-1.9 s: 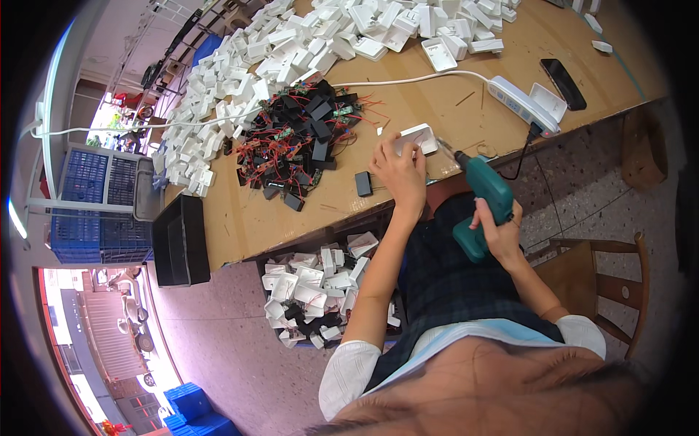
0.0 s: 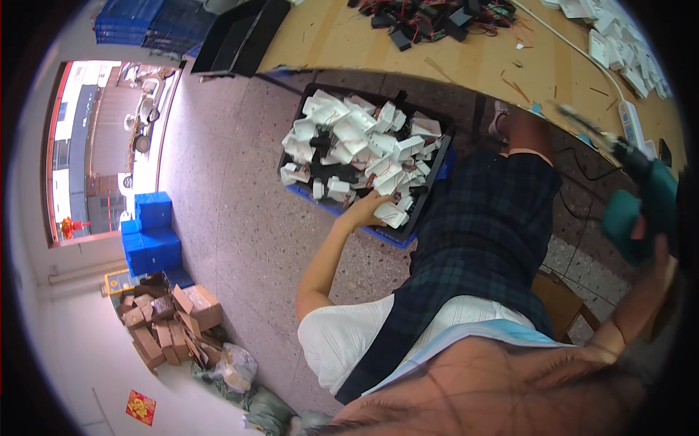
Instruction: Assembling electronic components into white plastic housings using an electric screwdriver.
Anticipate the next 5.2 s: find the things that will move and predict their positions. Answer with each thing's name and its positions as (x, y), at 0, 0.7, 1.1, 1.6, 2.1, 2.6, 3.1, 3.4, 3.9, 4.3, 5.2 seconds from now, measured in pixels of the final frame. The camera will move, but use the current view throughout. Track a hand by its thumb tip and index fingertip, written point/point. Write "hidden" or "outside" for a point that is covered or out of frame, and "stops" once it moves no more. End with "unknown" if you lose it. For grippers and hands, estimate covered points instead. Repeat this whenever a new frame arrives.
green soldering gun: (655, 196) (613, 199) (608, 203) (606, 193) (611, 203) (610, 195) (599, 164) (582, 146) (579, 154) (591, 184) (587, 153)
white plastic housing: hidden outside outside (548, 68) (575, 76) stops
left hand: (383, 224)/(394, 200) (556, 41)/(555, 28) (558, 15)/outside (539, 86)/(529, 73) (550, 60)/(539, 59) (496, 13)/(491, 10) (530, 81)/(532, 78) (544, 120)/(545, 115) (545, 124)/(543, 119) (557, 87)/(556, 82) (558, 86)/(556, 83)
right hand: (658, 232)/(659, 189) (599, 201)/(602, 186) (592, 204)/(595, 188) (590, 195)/(592, 179) (595, 202)/(599, 186) (594, 197)/(597, 183) (575, 150)/(580, 145) (559, 130)/(568, 128) (558, 137)/(564, 136) (576, 179)/(583, 177) (576, 151)/(573, 148)

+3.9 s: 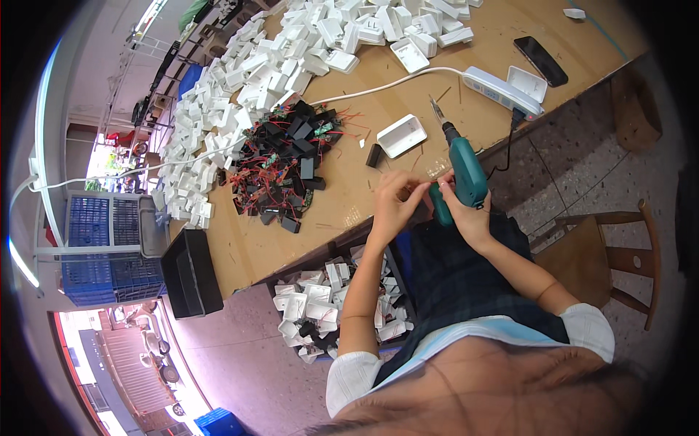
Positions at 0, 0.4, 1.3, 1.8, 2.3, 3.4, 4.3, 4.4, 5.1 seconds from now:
green soldering gun: (467, 171) (497, 181) (472, 159) (472, 157) (475, 155) (474, 153) (501, 176) (509, 180) (466, 150)
left hand: (424, 184)/(420, 181) (406, 140)/(401, 138) (406, 136)/(403, 137) stops
right hand: (441, 182)/(445, 174) (483, 194)/(487, 181) (464, 171)/(461, 168) (464, 170)/(461, 172) (466, 168)/(460, 170) (467, 161)/(463, 168) (489, 188)/(483, 183) (496, 191)/(490, 187) (459, 159)/(457, 167)

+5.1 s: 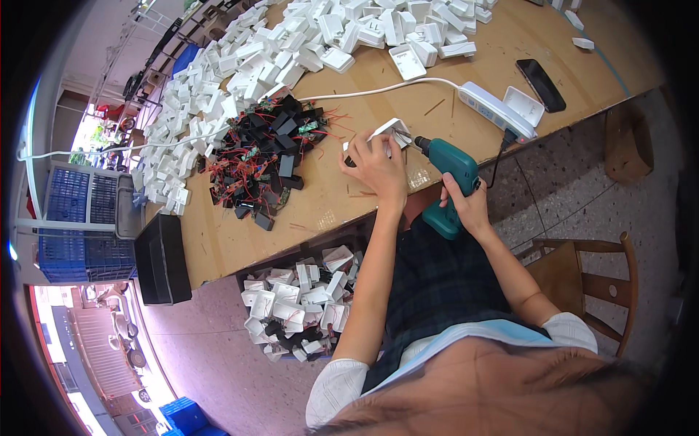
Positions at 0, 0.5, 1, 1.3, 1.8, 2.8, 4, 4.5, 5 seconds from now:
green soldering gun: (453, 165) (457, 164) (456, 164) (456, 164) (468, 174) (492, 197) (492, 195) (476, 215) (467, 197)
left hand: (390, 139)/(386, 140) (391, 138)/(385, 141) (392, 138)/(386, 141) (392, 139)/(387, 141) (392, 138)/(387, 139) (397, 172)/(384, 155) (394, 170)/(390, 165) (385, 153)/(383, 150) (397, 155)/(394, 151)

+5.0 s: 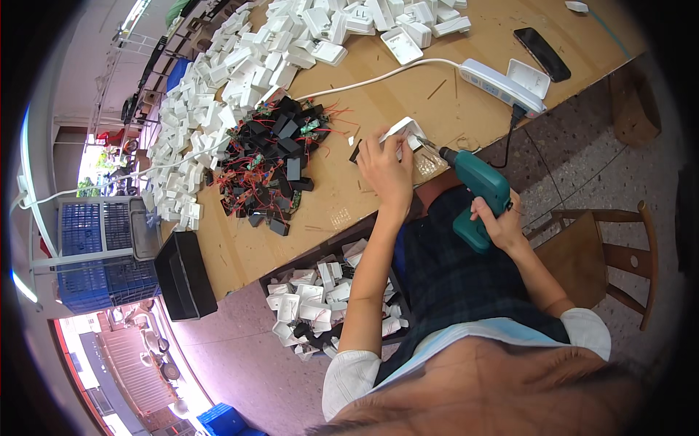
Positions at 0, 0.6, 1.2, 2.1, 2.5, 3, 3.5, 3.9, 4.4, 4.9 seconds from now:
green soldering gun: (482, 181) (474, 169) (473, 166) (475, 167) (477, 167) (479, 169) (514, 176) (530, 161) (514, 170) (522, 165)
white plastic housing: (403, 135) (402, 135) hidden hidden (402, 135) (402, 135) (401, 136) (359, 189) (354, 319) hidden
right hand: (474, 197)/(474, 184) (467, 183)/(464, 180) (467, 180)/(464, 185) (468, 181)/(463, 186) (470, 179)/(462, 178) (472, 183)/(465, 181) (510, 194)/(496, 190) (528, 179)/(510, 165) (513, 188)/(494, 179) (523, 182)/(504, 173)

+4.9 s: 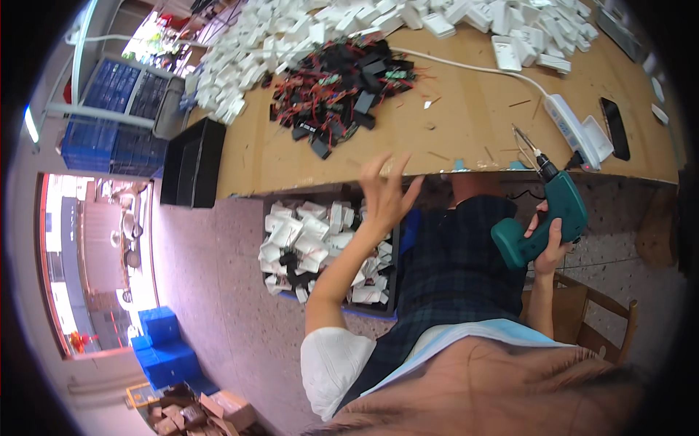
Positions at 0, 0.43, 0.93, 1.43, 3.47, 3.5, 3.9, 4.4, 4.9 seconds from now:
green soldering gun: (565, 203) (571, 210) (567, 197) (567, 202) (557, 206) (556, 206) (537, 198) (518, 181) (517, 177)
white plastic housing: (438, 25) (436, 24) (467, 121) (466, 123) (466, 123) (466, 123) (467, 116) (470, 116) (473, 117)
left hand: (417, 178)/(406, 153) (456, 39)/(454, 26) (457, 122)/(447, 112) (343, 81)/(341, 76) (428, 106)/(424, 104) (441, 118)/(436, 116) (466, 126)/(462, 122) (469, 123)/(465, 119) (469, 120)/(466, 118)
right hand: (560, 216)/(546, 202) (561, 222)/(549, 208) (561, 209)/(549, 195) (561, 214)/(549, 198) (548, 218)/(537, 204) (546, 218)/(535, 205) (526, 210)/(521, 198) (509, 189)/(514, 180) (504, 187)/(511, 178)

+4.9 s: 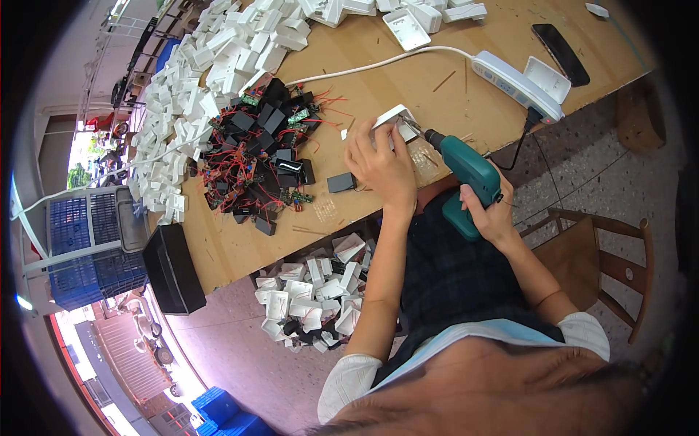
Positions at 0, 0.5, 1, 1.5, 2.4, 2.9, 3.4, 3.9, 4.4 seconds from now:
green soldering gun: (471, 167) (473, 164) (476, 161) (478, 160) (472, 165) (498, 184) (513, 194) (491, 183) (472, 169)
left hand: (393, 129)/(388, 129) (395, 128)/(390, 130) (394, 128)/(390, 129) (395, 128)/(391, 127) (396, 127)/(390, 125) (395, 126)/(390, 124) (402, 169)/(402, 159) (396, 144)/(391, 142) (397, 133)/(395, 131)
right hand: (460, 187)/(465, 169) (464, 181)/(463, 172) (466, 178)/(462, 179) (469, 177)/(463, 179) (464, 182)/(464, 181) (485, 201)/(482, 185) (500, 212)/(497, 203) (482, 200)/(481, 188) (463, 187)/(468, 172)

